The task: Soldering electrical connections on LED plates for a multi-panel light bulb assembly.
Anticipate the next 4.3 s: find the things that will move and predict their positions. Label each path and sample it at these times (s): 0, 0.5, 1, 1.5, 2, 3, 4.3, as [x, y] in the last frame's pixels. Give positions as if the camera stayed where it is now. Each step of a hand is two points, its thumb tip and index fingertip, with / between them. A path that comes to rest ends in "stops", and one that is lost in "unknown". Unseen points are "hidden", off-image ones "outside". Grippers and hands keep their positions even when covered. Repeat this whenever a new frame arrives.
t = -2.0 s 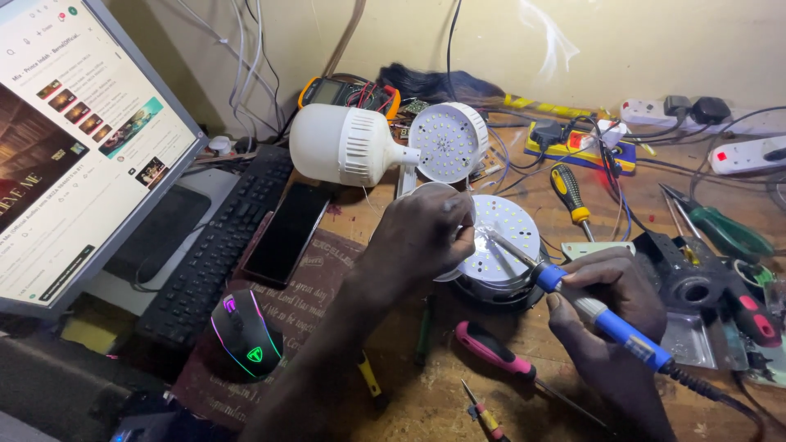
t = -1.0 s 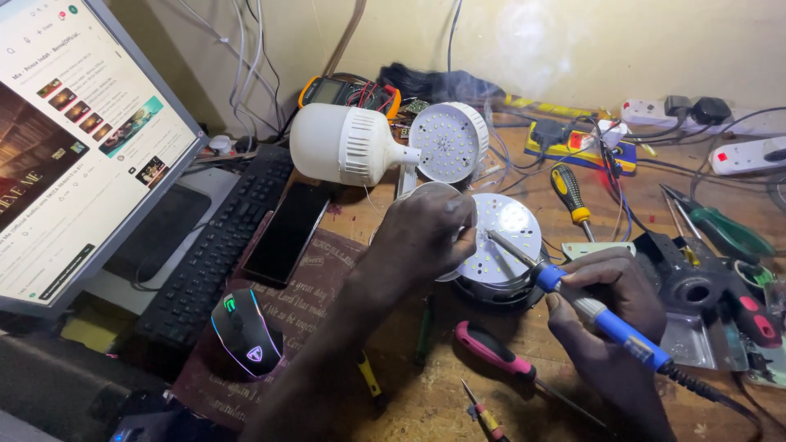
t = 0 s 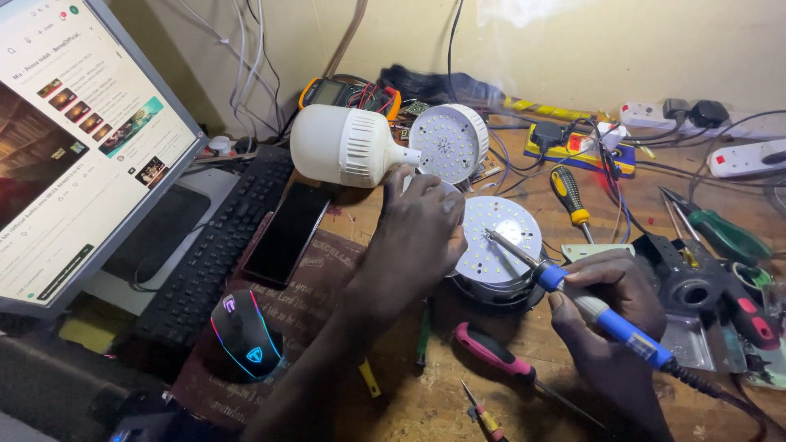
blue soldering iron: [591, 307] [593, 307] [601, 304] [597, 307] [597, 308] [602, 323] [601, 323]
open white ribbed bulb housing: [442, 194] [442, 194] [442, 194] [422, 212] stops
left hand: [457, 228]/[458, 215] [457, 235]/[459, 209] [478, 275]/[475, 272] [468, 250]/[478, 206] [459, 238]/[466, 203] [461, 243]/[458, 209] [460, 249]/[456, 217]
right hand: [556, 294]/[573, 288] [561, 293]/[577, 288] [567, 288]/[588, 284] [564, 293]/[583, 286] [566, 295]/[583, 288] [569, 308]/[586, 302] [569, 309]/[587, 300]

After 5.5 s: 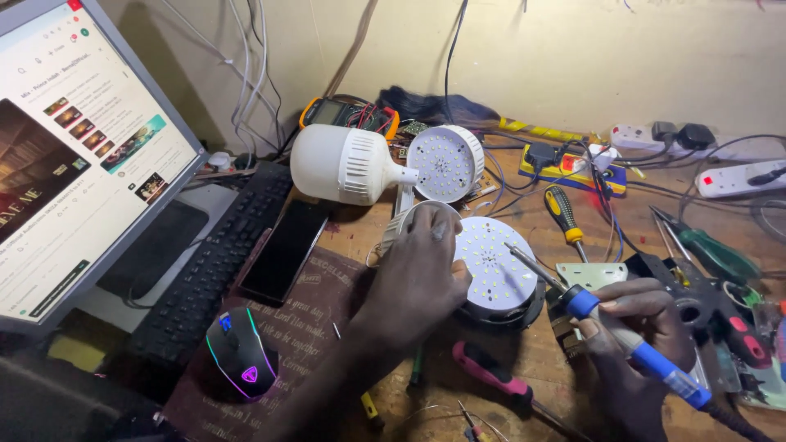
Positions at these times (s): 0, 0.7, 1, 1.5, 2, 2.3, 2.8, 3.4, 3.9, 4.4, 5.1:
blue soldering iron: [621, 335] [624, 312] [625, 304] [586, 207] [563, 228] [578, 226] [587, 226] [589, 225] [601, 226] [582, 221] [527, 182]
open white ribbed bulb housing: [420, 231] [427, 228] [430, 226] [421, 247] [420, 251] [426, 246] [449, 231] [451, 225] [446, 221] [451, 224] [458, 223]
round white LED plate: [491, 262] [494, 262] [493, 262] [491, 266] [491, 266] [488, 273] [495, 280] [496, 275] [498, 264] stops
left hand: [456, 264]/[456, 235] [457, 264]/[456, 230] [457, 250]/[457, 226] [378, 265]/[402, 237] [385, 256]/[396, 234] [388, 249]/[390, 221] [401, 203]/[395, 185] [401, 192]/[382, 181] [394, 192]/[376, 192] [398, 189]/[375, 185] [414, 183]/[380, 175]
right hand: [589, 321]/[613, 316] [596, 300]/[618, 288] [598, 292]/[624, 285] [562, 201]/[581, 185] [541, 219]/[560, 203] [556, 217]/[571, 203] [567, 216]/[581, 201] [569, 215]/[584, 200] [580, 214]/[592, 199] [558, 209]/[575, 194] [500, 185]/[523, 159]

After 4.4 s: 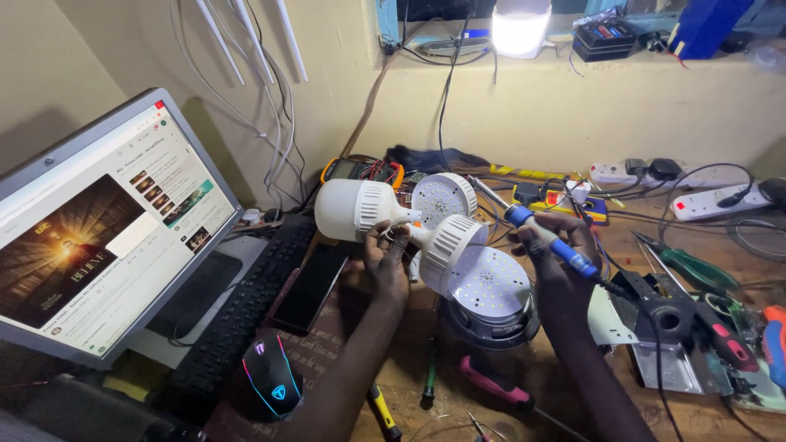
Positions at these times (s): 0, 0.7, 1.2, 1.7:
blue soldering iron: [544, 236] [498, 209] [507, 206] [508, 210]
left hand: [404, 225]/[385, 224] [416, 219]/[389, 215] [418, 222]/[404, 223] [415, 222]/[401, 216]
right hand: [524, 227]/[536, 216] [478, 213]/[493, 192] [489, 218]/[497, 193] [487, 223]/[502, 202]

